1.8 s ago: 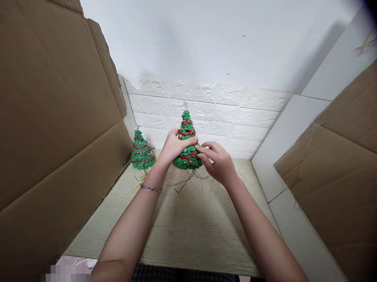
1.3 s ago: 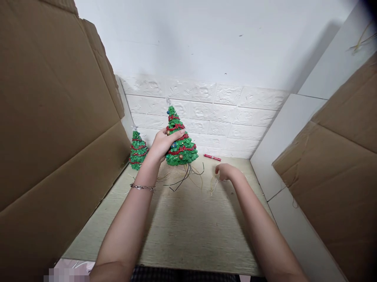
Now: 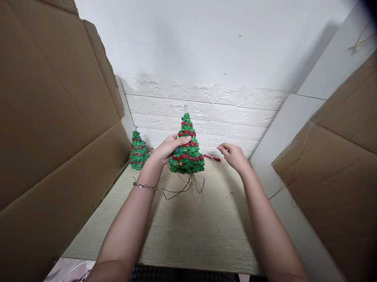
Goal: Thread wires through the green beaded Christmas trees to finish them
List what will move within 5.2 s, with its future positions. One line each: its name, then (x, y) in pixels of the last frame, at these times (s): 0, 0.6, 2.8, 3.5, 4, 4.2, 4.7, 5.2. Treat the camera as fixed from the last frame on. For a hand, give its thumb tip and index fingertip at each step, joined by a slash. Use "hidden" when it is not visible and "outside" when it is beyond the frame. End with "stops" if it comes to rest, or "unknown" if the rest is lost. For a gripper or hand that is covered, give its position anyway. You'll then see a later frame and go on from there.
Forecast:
green beaded Christmas tree with red garland: (187, 147) (188, 149) (184, 148) (181, 143) stops
thin yellow wire: (221, 160) (223, 157) hidden (209, 162) stops
left hand: (193, 139)/(190, 141) (193, 139)/(190, 143) (190, 140)/(187, 143) (185, 134)/(183, 138) (184, 134)/(181, 136) stops
right hand: (219, 147)/(216, 151) (226, 141)/(223, 140) unknown

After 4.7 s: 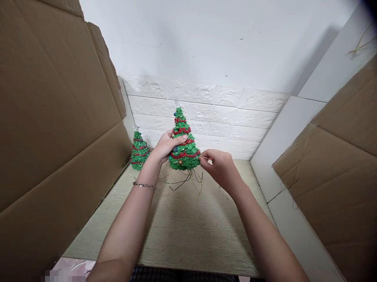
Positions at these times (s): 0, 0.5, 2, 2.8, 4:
thin yellow wire: (209, 163) (208, 162) (206, 161) (217, 167) (218, 173)
right hand: (203, 158)/(201, 164) (199, 155)/(195, 158) (204, 152)/(200, 154) (209, 149)/(205, 151) (206, 155)/(201, 151)

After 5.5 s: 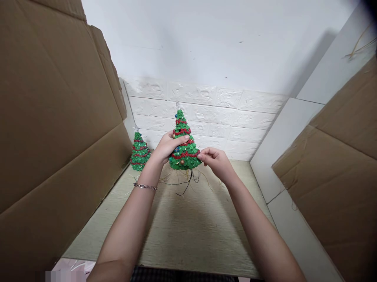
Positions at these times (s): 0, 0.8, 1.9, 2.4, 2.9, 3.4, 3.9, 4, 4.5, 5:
green beaded Christmas tree with red garland: (184, 144) (183, 141) (181, 141) (185, 140) (184, 141) (184, 143) (168, 136) (169, 137) (185, 149) (193, 159)
thin yellow wire: (214, 172) (213, 172) (207, 183) (206, 182) (209, 182) (208, 186) (204, 164) (202, 165) (208, 182) hidden
thin yellow wire: hidden hidden hidden hidden hidden hidden (225, 184) (224, 185) (229, 167) (220, 147)
left hand: (191, 137)/(187, 136) (184, 130)/(180, 127) (186, 130)/(175, 128) (193, 134)/(178, 125) (191, 132)/(181, 129) (192, 133)/(183, 130) (169, 123)/(167, 127) (167, 123)/(167, 127) (183, 137)/(186, 140) (194, 147)/(201, 149)
right hand: (197, 155)/(200, 158) (199, 157)/(204, 159) (191, 159)/(201, 158) (189, 158)/(204, 161) (198, 153)/(199, 145) (195, 157)/(195, 142) (216, 178)/(225, 184) (215, 186)/(224, 188) (216, 162)/(218, 167) (207, 149)/(206, 151)

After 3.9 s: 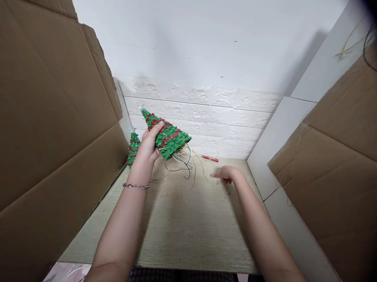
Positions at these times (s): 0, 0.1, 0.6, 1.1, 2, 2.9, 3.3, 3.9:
green beaded Christmas tree with red garland: (164, 136) (165, 137) (181, 149) (190, 159) (176, 153) (182, 142) (182, 142) (174, 140)
thin yellow wire: (201, 163) (199, 164) (205, 181) hidden hidden hidden hidden hidden
thin yellow wire: (222, 183) (221, 184) (226, 166) (216, 147) (224, 159) (203, 170) (205, 162) (202, 162)
left hand: (165, 123)/(163, 127) (163, 123)/(163, 127) (179, 137)/(182, 140) (191, 147)/(198, 149) (178, 147)/(186, 141) (180, 137)/(180, 125) (179, 133)/(181, 125) (174, 127)/(169, 127)
right hand: (213, 178)/(222, 183) (213, 185)/(221, 187) (213, 161)/(216, 166) (203, 149)/(202, 150) (243, 133)/(241, 136) (202, 151)/(205, 152) (206, 148)/(209, 150) (204, 146)/(204, 150)

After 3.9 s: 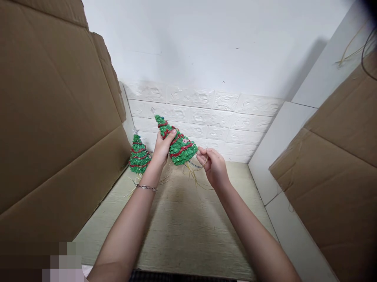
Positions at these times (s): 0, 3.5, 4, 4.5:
green beaded Christmas tree with red garland: (176, 143) hidden (173, 145) (178, 150)
thin yellow wire: (203, 164) (208, 166) (219, 185) (215, 187)
right hand: (205, 149)/(205, 154) (199, 158)/(194, 164) (199, 157)/(201, 161) (195, 161)/(197, 165)

